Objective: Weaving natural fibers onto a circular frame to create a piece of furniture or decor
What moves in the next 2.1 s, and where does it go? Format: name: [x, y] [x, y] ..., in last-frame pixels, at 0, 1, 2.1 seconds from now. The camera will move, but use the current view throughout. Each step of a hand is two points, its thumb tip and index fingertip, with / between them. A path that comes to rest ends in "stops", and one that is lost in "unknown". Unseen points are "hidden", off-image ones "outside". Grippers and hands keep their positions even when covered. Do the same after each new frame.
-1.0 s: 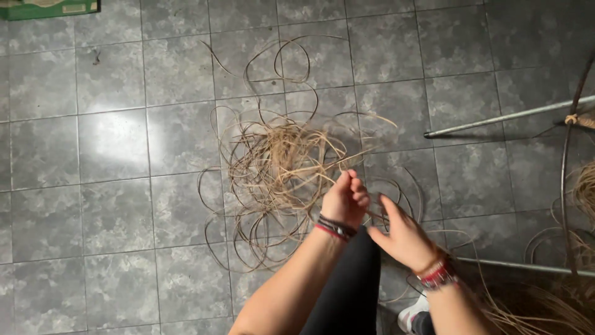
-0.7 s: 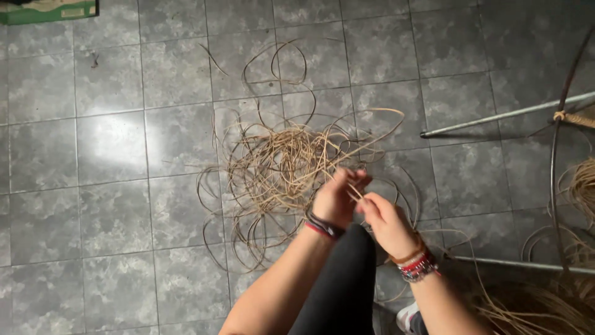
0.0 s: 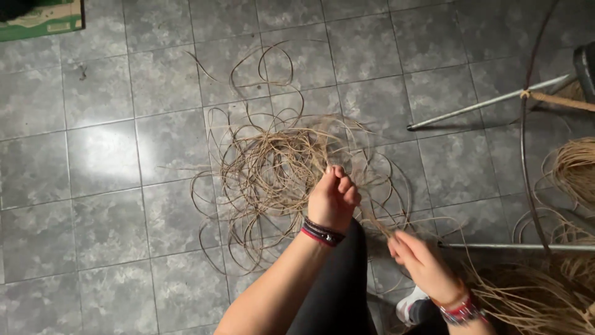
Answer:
thin tan fiber strands: [358, 207] [503, 307] [438, 332]
left hand: [338, 171]/[343, 180] [522, 302]/[544, 317] outside
right hand: [394, 239]/[392, 250] outside outside

